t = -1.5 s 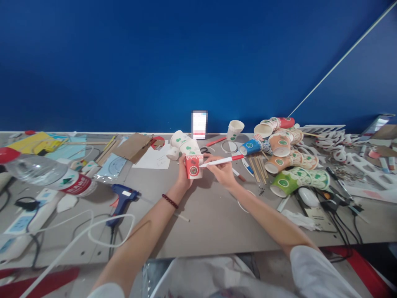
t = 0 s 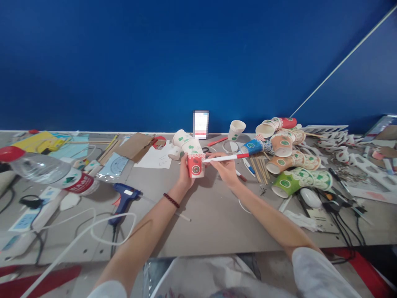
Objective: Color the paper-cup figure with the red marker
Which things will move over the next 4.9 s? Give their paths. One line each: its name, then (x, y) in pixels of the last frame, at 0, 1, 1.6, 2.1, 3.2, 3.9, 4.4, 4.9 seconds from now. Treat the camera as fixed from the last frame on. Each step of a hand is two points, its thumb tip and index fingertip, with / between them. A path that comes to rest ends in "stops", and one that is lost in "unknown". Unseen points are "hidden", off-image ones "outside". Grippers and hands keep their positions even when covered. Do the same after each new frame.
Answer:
white marker with red cap: (226, 158) (230, 180) (229, 180) stops
left hand: (187, 152)/(198, 153) (193, 156)/(205, 158) stops
right hand: (208, 161)/(209, 160) (213, 177)/(214, 177) (211, 179)/(212, 179) (210, 182)/(210, 183) (210, 182)/(211, 182) (211, 180)/(212, 180) (210, 183)/(211, 184) (211, 180)/(212, 180)

